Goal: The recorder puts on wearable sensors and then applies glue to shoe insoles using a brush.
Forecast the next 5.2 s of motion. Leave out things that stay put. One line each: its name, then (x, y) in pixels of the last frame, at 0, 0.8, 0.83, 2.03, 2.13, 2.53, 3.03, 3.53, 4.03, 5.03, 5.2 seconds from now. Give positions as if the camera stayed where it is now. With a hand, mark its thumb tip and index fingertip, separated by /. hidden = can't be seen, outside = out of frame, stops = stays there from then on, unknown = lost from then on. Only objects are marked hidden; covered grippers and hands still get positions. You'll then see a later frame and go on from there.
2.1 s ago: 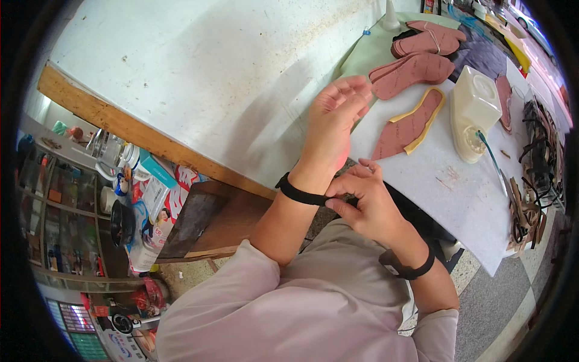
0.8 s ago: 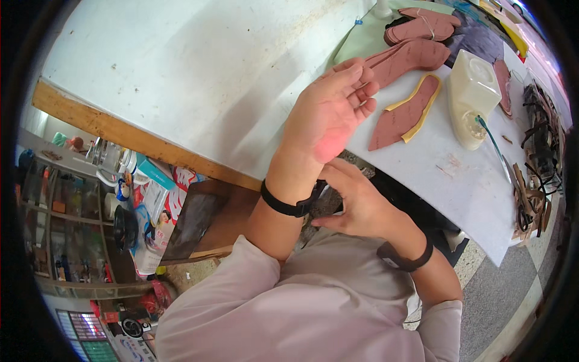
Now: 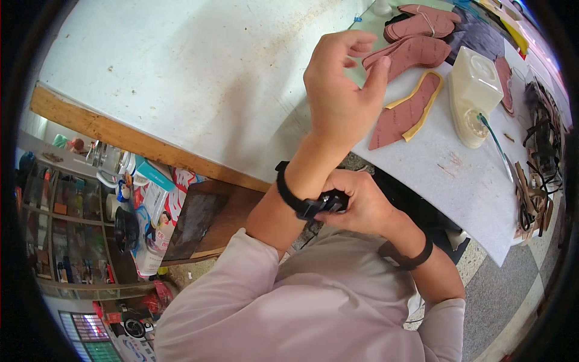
left hand: (379, 58)/(367, 38) (410, 144)/(409, 127) (415, 162)/(416, 142) (466, 288)/(494, 267) (467, 280)/(492, 258) (460, 278)/(482, 265) (498, 267)/(510, 251) (508, 240)/(507, 231) (507, 242)/(502, 236) (508, 282)/(519, 254) (492, 276)/(506, 253)
right hand: (322, 215)/(319, 193) (438, 176)/(437, 151) (466, 159)/(464, 139) (566, 153)/(557, 142) unknown

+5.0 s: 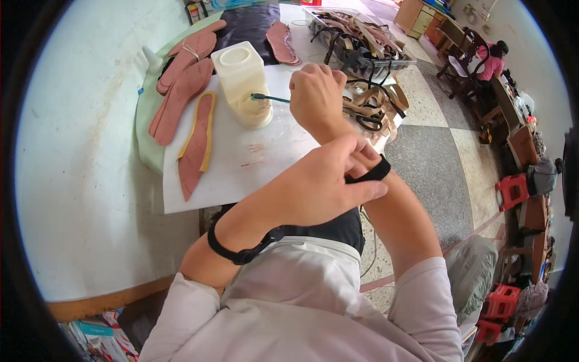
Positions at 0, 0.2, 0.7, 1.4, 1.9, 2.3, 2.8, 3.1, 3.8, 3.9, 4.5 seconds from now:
pink insole with yellow trim: (197, 145) (197, 145) (197, 145) (197, 145) (197, 145) (197, 145) (197, 145) (200, 144) (181, 150) (190, 142) (222, 140)
left hand: (379, 190)/(371, 159) (360, 199)/(356, 172) (348, 199)/(343, 167) (362, 210)/(371, 186) (254, 180)/(258, 156) (154, 159)/(144, 144) (191, 148)/(179, 145) (198, 142)/(188, 144) (183, 160)/(180, 163) (195, 157)/(191, 160) (234, 163)/(236, 168)
right hand: (301, 89)/(299, 89) (302, 86)/(299, 86) (303, 80)/(303, 78) (314, 68)/(315, 64) (364, 63)/(354, 64) (340, 99)/(343, 96) (335, 120)/(332, 105) (328, 120)/(323, 107) (285, 164)/(283, 151) (266, 161)/(266, 152) (271, 152)/(275, 160)

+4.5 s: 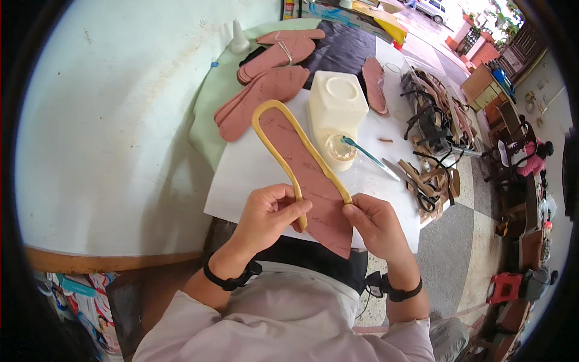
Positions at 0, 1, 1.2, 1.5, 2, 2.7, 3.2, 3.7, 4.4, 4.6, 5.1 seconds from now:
pink insole with yellow trim: (306, 176) (354, 208) (349, 160) (350, 135) (391, 92) (377, 88) stops
left hand: (307, 202)/(305, 206) (303, 225)/(301, 223) (314, 197)/(314, 203) (327, 179)/(334, 178) (220, 142)/(211, 129) (238, 135)/(224, 114) (243, 126)/(236, 123) (235, 130)/(226, 106) (228, 122)/(221, 102) stops
right hand: (346, 206)/(344, 212) (398, 166)/(395, 166) (420, 157)/(412, 143) (339, 212)/(336, 215) (418, 111)/(412, 121) (386, 179)/(388, 164) (398, 169)/(399, 160) stops

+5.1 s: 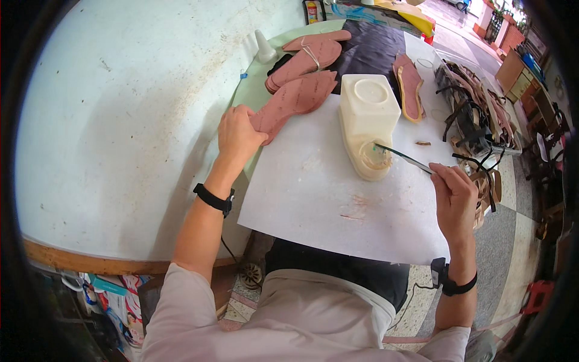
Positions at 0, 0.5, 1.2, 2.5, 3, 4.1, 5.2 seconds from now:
left hand: (262, 135)/(250, 114) (270, 133)/(266, 105) (269, 131)/(262, 106) (261, 130)/(254, 116) (260, 131)/(253, 118) (263, 121)/(249, 106) (262, 125)/(251, 116)

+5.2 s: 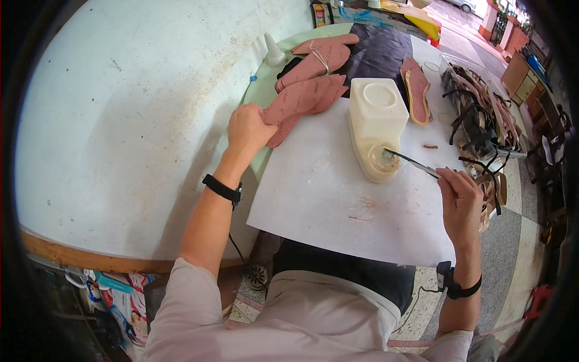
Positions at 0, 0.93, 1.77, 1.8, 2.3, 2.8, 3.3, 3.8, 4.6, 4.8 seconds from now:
plain pink insole: (295, 102) (292, 104) (289, 102) (289, 103) (298, 107) (298, 114) (287, 93) (223, 88) (215, 146) (230, 155)
left hand: (271, 127)/(261, 118) (274, 131)/(261, 125) (273, 134)/(258, 133) (272, 134)/(257, 133) (275, 140)/(261, 129) (278, 143)/(267, 134) (269, 127)/(258, 124) (241, 104)/(238, 96) (212, 148)/(217, 137) (209, 151)/(220, 136)

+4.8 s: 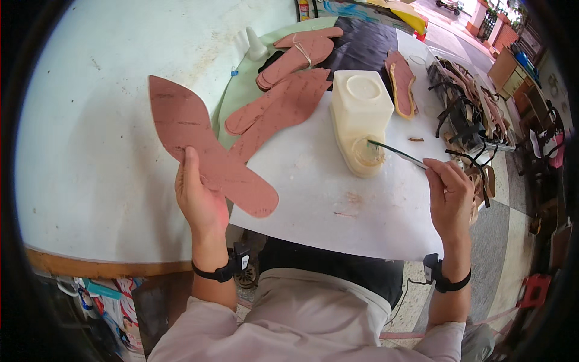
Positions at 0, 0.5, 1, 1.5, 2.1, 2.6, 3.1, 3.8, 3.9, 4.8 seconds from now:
teal and white toothbrush: (401, 155) (409, 165) (446, 190) (447, 194) (426, 197) (391, 198) (390, 199) (409, 204) (411, 205) (434, 195)
plain pink insole: (208, 152) (263, 172) (304, 190) (313, 189) (350, 189) (361, 198) (361, 199) (357, 194) (355, 195) (332, 191)
left hand: (186, 149)/(198, 133) (266, 179)/(261, 163) (271, 175)/(278, 151) (285, 179)/(286, 161) (309, 187)/(321, 178) (324, 196)/(329, 187) (324, 197)/(329, 190) (313, 193)/(320, 184) (309, 193)/(317, 184) (264, 182)/(274, 172)
right hand: (430, 170)/(430, 163) (444, 184)/(443, 176) (472, 232)/(471, 220) (470, 238)/(469, 225) (452, 239)/(454, 227) (424, 235)/(429, 224) (418, 234)/(424, 223) (432, 238)/(437, 227) (435, 238)/(438, 228) (452, 232)/(455, 223)

